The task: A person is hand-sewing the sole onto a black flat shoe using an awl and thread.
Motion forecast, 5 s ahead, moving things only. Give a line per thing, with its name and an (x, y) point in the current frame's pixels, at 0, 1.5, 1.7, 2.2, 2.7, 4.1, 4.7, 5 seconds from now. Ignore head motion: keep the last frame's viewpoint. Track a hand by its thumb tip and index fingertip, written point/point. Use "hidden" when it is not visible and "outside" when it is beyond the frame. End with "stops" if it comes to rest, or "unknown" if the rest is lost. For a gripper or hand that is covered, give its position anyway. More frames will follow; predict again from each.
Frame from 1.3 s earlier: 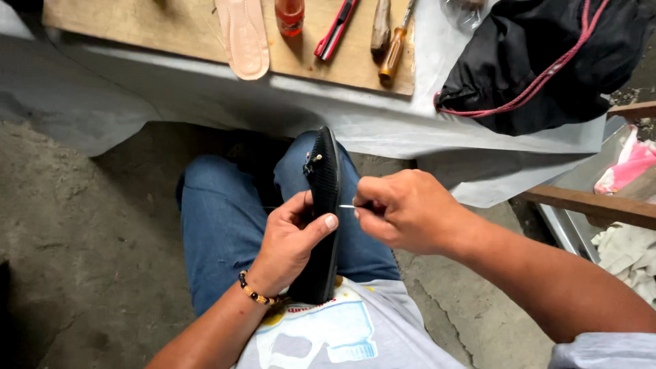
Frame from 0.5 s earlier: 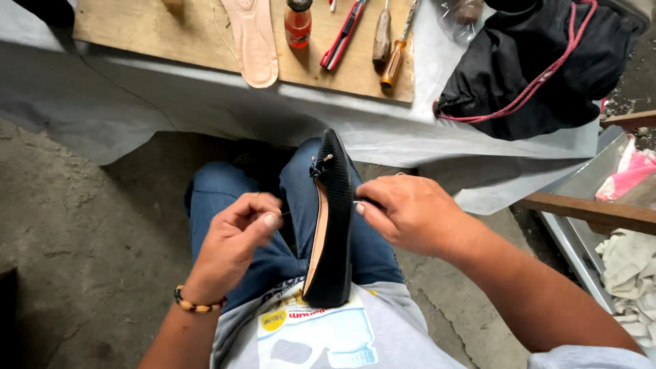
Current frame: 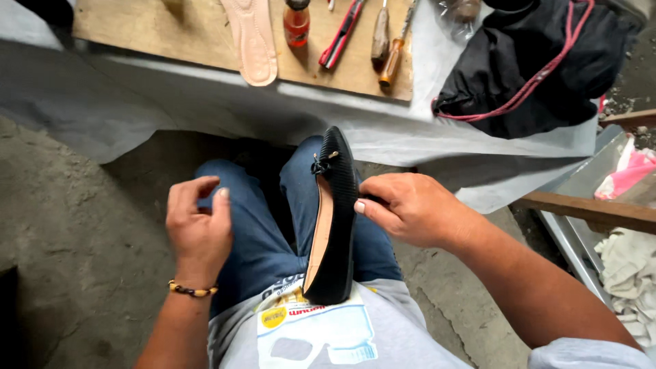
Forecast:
sewing awl: (371, 199) (381, 195) (375, 200) (357, 213) (374, 207) (421, 205) (356, 210) (351, 208)
left hand: (224, 193)/(220, 183) (311, 206)/(319, 194) (329, 213)/(326, 193) (310, 222)/(305, 230) (313, 229)/(291, 243) (272, 212)/(261, 236) (306, 214)/(307, 216) (289, 217)/(287, 228)
right hand: (360, 205)/(361, 201) (347, 213)/(377, 196) (371, 207)/(358, 210) (326, 223)/(346, 206) (362, 208)/(356, 200) (416, 209)/(399, 212) (322, 213)/(353, 216) (325, 211)/(351, 213)

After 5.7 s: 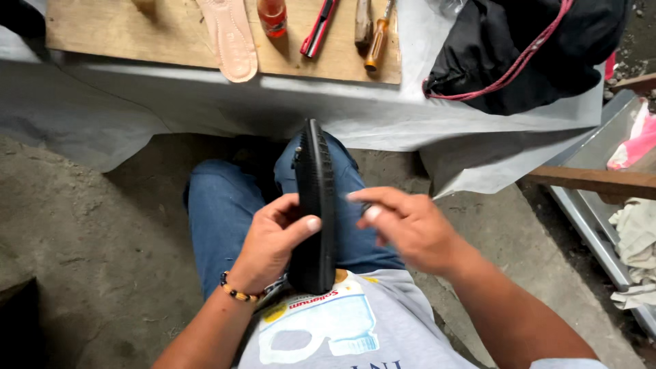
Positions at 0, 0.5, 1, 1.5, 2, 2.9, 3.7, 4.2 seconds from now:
sewing awl: (369, 208) (348, 212) (352, 211) (342, 209) (355, 198) (364, 193) (351, 196) (349, 200)
left hand: (319, 219)/(316, 200) (302, 218)/(302, 202) (322, 216)/(318, 195) (320, 217)/(319, 199) (318, 201)/(321, 190) (323, 210)/(324, 199) (303, 207)/(307, 206) (227, 190)/(226, 175)
right hand: (372, 213)/(353, 199) (339, 219)/(334, 206) (346, 213)/(339, 207) (335, 214)/(327, 204) (349, 206)/(343, 194) (335, 202)/(371, 195) (323, 221)/(338, 202) (333, 210)/(335, 192)

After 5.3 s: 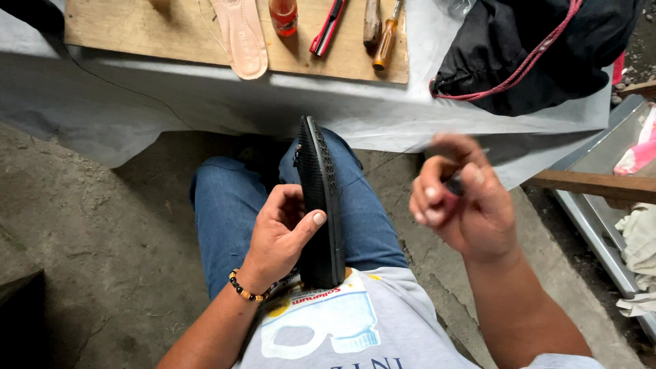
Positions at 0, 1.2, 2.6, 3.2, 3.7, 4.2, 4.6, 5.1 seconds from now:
sewing awl: (456, 182) (356, 202) (358, 214) (357, 214) (355, 212) (349, 206) (345, 206) (358, 201)
left hand: (321, 214)/(313, 198) (244, 214)/(241, 233) (312, 218)/(310, 197) (318, 218)/(314, 195) (328, 216)/(325, 193) (324, 217)/(328, 199) (327, 220)/(327, 203) (298, 214)/(287, 191)
right hand: (465, 169)/(433, 138) (324, 211)/(348, 203) (356, 215)/(338, 203) (351, 217)/(339, 208) (346, 214)/(338, 209) (346, 213)/(333, 210) (341, 213)/(334, 205) (348, 206)/(357, 205)

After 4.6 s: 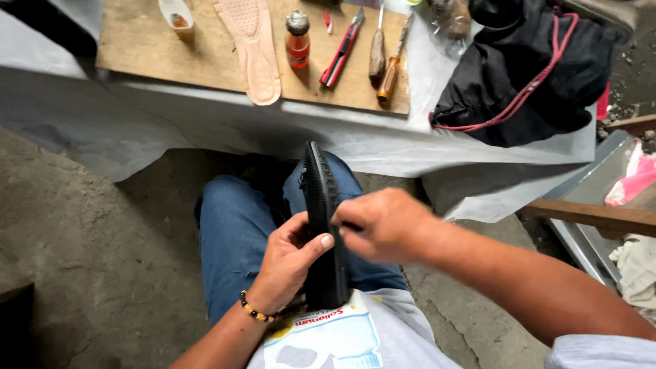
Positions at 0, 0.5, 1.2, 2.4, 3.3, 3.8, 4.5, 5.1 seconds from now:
sewing awl: (348, 225) (360, 221) (360, 218) (359, 225) (379, 221) (383, 231) (378, 232) (391, 218)
thin dark thread: hidden hidden hidden (278, 209) hidden hidden (349, 217) (365, 210)
left hand: (331, 239)/(330, 222) (303, 232)/(292, 209) (335, 231)/(337, 214) (238, 198)/(239, 186) (316, 217)/(324, 192) (349, 245)/(357, 201) (346, 202)/(347, 202) (353, 213)/(352, 216)
right hand: (345, 232)/(337, 224) (351, 225)/(360, 225) (348, 223)/(367, 226) (329, 240)/(348, 229) (371, 221)/(365, 213) (373, 236)/(367, 230) (369, 236)/(361, 227) (382, 221)/(379, 207)

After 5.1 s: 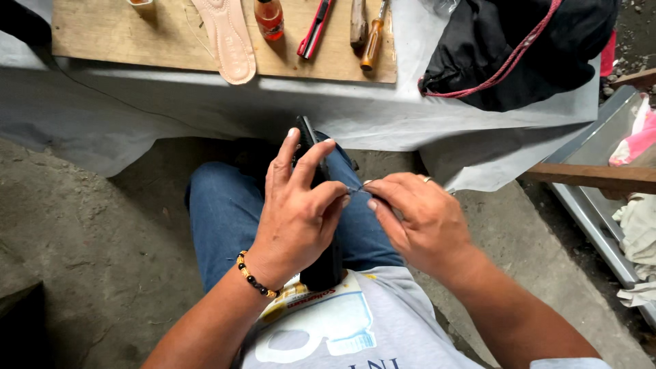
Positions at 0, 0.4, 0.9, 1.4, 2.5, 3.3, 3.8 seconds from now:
sewing awl: (381, 197) (407, 188) (394, 191) (411, 187) (364, 215) (360, 210) (353, 214)
thin dark thread: (354, 191) (360, 188) (350, 192) (348, 201) (273, 213) (337, 208) hidden
left hand: (341, 194)/(341, 197) (338, 193)/(342, 194) (348, 211)/(338, 169) (325, 221)/(289, 201) (240, 213)/(250, 236) (319, 209)/(299, 212) (321, 233)/(320, 217)
right hand: (372, 200)/(368, 187) (405, 196)/(393, 189) (374, 191)/(369, 189) (412, 189)/(407, 211) (326, 216)/(364, 219) (328, 213)/(364, 216) (325, 227)/(331, 196)

